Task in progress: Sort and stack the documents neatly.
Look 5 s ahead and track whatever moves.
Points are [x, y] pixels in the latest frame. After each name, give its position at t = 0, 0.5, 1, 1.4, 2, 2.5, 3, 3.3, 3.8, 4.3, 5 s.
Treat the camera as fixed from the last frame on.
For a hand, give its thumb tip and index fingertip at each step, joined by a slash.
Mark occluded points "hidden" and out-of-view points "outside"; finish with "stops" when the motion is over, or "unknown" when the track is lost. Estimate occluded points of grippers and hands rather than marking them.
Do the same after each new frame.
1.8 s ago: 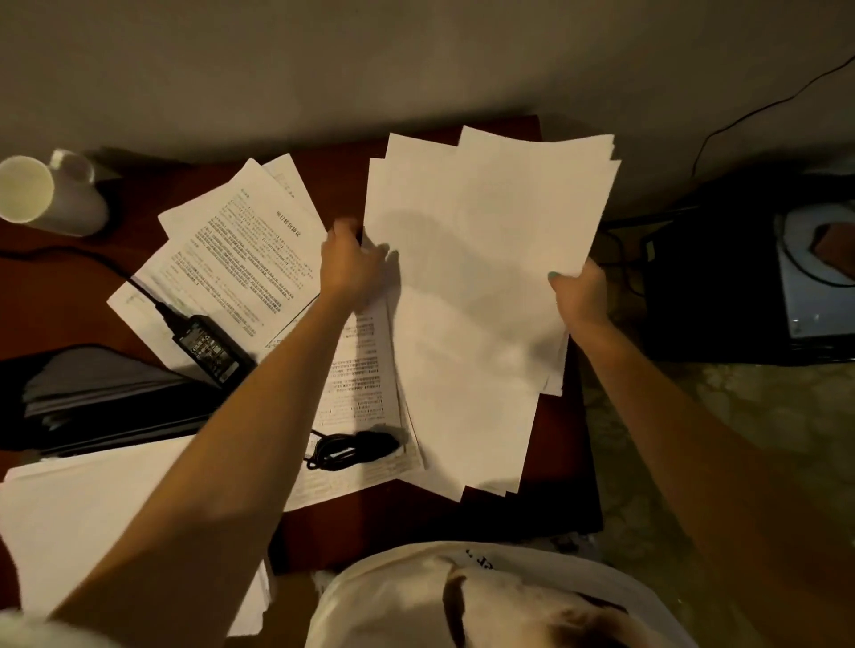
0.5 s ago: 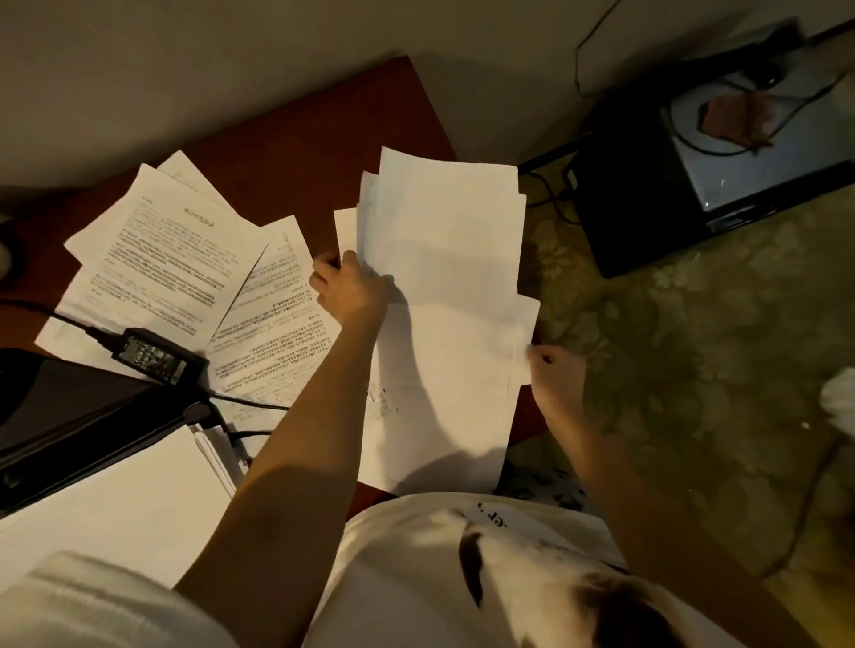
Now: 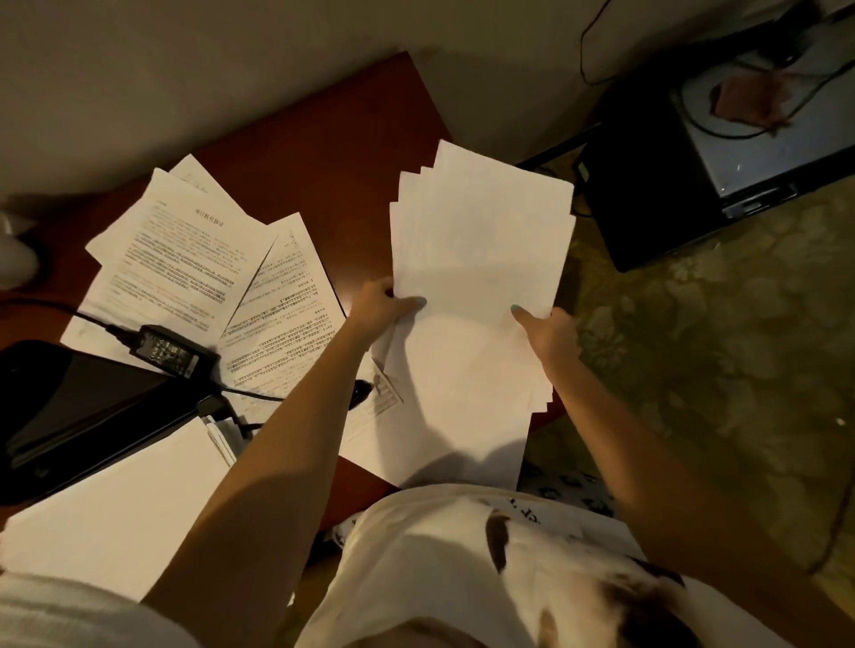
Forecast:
bunch of blank white sheets: [470, 301] [466, 145] [327, 249] [341, 309] [322, 162] [328, 201] [358, 223] [337, 238] [67, 551] [96, 611] [139, 531]
bunch of printed documents: [194, 274] [194, 274] [194, 274] [194, 274] [194, 274] [194, 274] [194, 274] [194, 274] [194, 274] [194, 274] [217, 293]
left hand: [422, 303]/[411, 297] [401, 219]/[391, 202] [250, 210]/[211, 174] [272, 265]/[266, 251] [253, 174]/[256, 183] [264, 207]/[257, 197] [318, 256]/[309, 250] [304, 278]/[304, 275] [39, 546]/[37, 529] outside [221, 347]/[218, 329]
right hand: [512, 305]/[532, 316] [539, 190]/[536, 173] [417, 194]/[432, 156] [411, 195]/[416, 182] [418, 161]/[419, 164] [401, 165]/[409, 146] [421, 233]/[425, 224] [424, 265]/[431, 255] [260, 420]/[247, 413] [172, 476]/[177, 450] [320, 309]/[357, 275]

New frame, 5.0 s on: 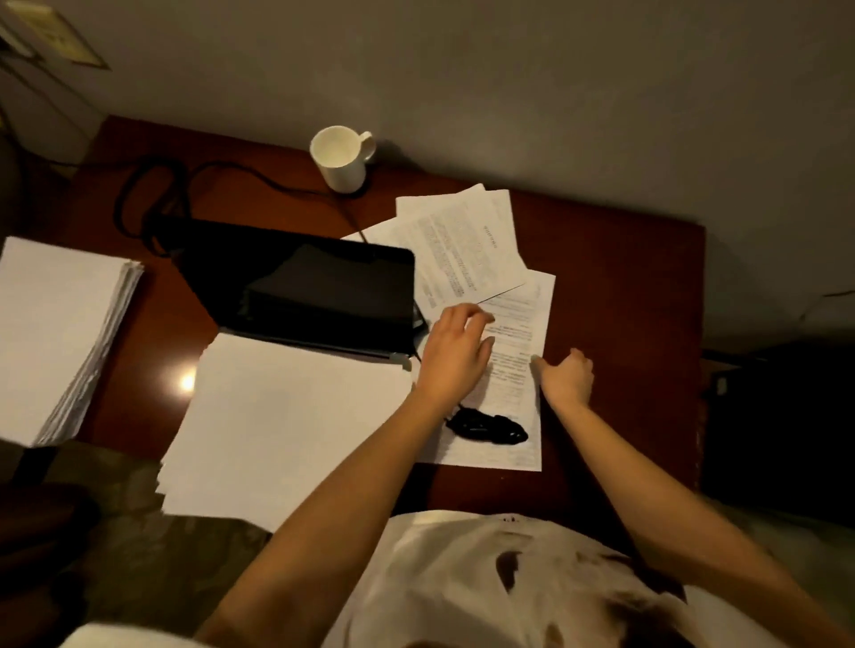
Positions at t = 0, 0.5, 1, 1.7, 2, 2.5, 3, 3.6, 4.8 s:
bunch of printed documents: [488, 294] [486, 293] [473, 285] [525, 271] [513, 301] [531, 285] [576, 305] [541, 368] [550, 358]
left hand: [486, 336]/[485, 321] [475, 220]/[456, 188] [441, 234]/[427, 218] [481, 207]/[475, 205] [485, 234]/[488, 228] [536, 196]/[522, 196] [590, 213]/[572, 215] [501, 323]/[501, 335] [468, 439]/[463, 407]
right hand: [536, 355]/[574, 350] [511, 345]/[552, 345] [515, 328]/[526, 328] [619, 330]/[611, 336] [570, 357]/[564, 358] [581, 373]/[572, 369] [591, 409]/[582, 399] [575, 396]/[571, 389] [595, 390]/[594, 380]

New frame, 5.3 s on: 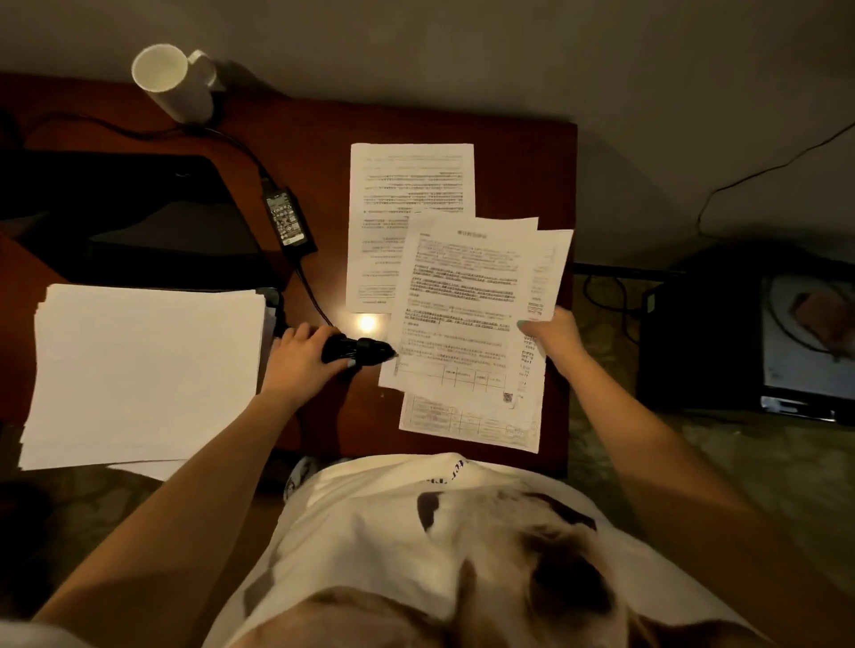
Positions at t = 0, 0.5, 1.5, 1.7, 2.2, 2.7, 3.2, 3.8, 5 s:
bunch of printed documents: [468, 314] [457, 258] [435, 120] [439, 168] [452, 150] [427, 190] [164, 344] [145, 381] outside
thick loose stack of white paper: hidden hidden hidden hidden hidden hidden [89, 461] [145, 445] outside
left hand: [348, 356]/[332, 330] [374, 260]/[347, 249] [390, 144]/[382, 128] [384, 133]/[367, 111] [399, 124]/[391, 95] [365, 182]/[375, 179] [89, 374]/[87, 372] [60, 424]/[34, 462] outside
right hand: [519, 325]/[519, 309] [517, 251]/[517, 235] [495, 138]/[501, 128] [495, 149]/[510, 135] [518, 139]/[531, 123] [469, 194]/[479, 182] [183, 279]/[188, 275] [139, 320]/[162, 291] outside

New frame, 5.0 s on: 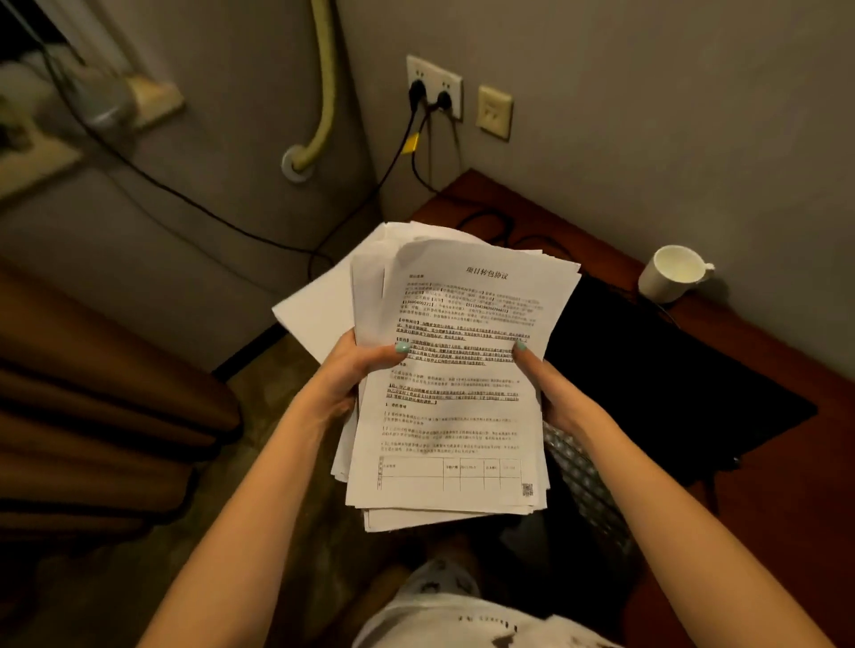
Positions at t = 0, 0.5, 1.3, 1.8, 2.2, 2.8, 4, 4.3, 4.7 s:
bunch of printed documents: [457, 374] [383, 274] [302, 197] [341, 198] [336, 198] [317, 193] [313, 204] [333, 262] [346, 266]
thick loose stack of white paper: [434, 374] [362, 262] [319, 169] [369, 167] [362, 170] [345, 166] [308, 206] [332, 266] [345, 273]
left hand: [412, 356]/[411, 329] [345, 256]/[358, 233] [319, 217]/[323, 185] [346, 199]/[353, 184] [348, 208]/[349, 190] [321, 182]/[334, 160] [331, 176]/[347, 172] [354, 236]/[357, 242] [349, 253]/[346, 254]
right hand: [503, 347]/[493, 343] [457, 253]/[443, 256] [352, 212]/[401, 209] [403, 244]/[421, 228] [384, 227]/[425, 229] [377, 257]/[410, 253] [395, 205]/[420, 205] [400, 269]/[412, 281] [397, 308]/[397, 330]

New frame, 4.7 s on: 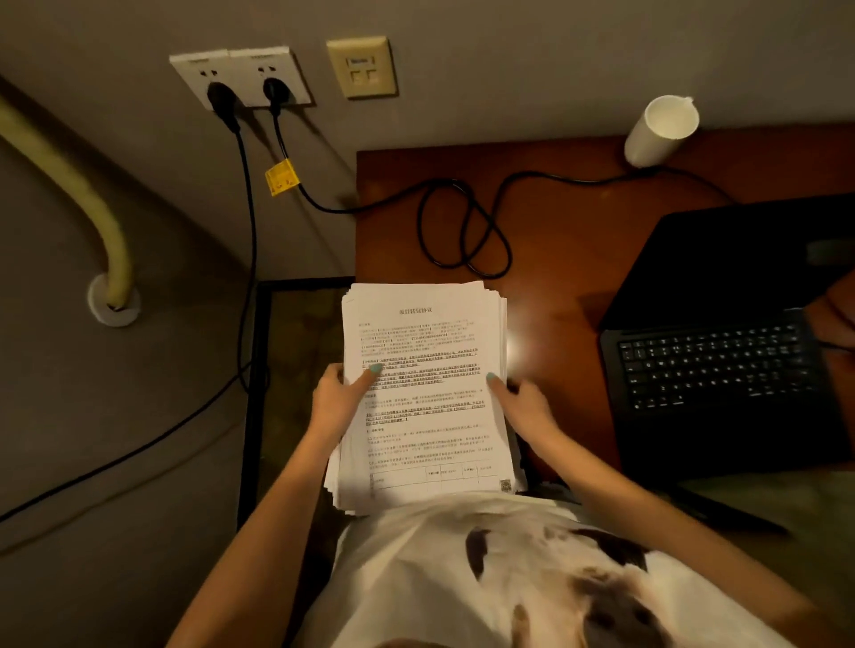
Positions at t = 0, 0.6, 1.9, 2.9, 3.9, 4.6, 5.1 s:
bunch of printed documents: [425, 394] [421, 396] [463, 371] hidden hidden hidden hidden
thick loose stack of white paper: [421, 398] [419, 399] [482, 374] hidden hidden hidden hidden
white mug: [661, 130] [661, 130] [661, 130] [655, 132] outside outside outside
left hand: [376, 367]/[358, 366] [376, 374]/[371, 358] [551, 145]/[534, 109] [666, 119]/[643, 92] outside outside outside
right hand: [485, 375]/[493, 390] [485, 356]/[489, 374] [657, 125]/[663, 106] [698, 130]/[699, 85] outside outside outside

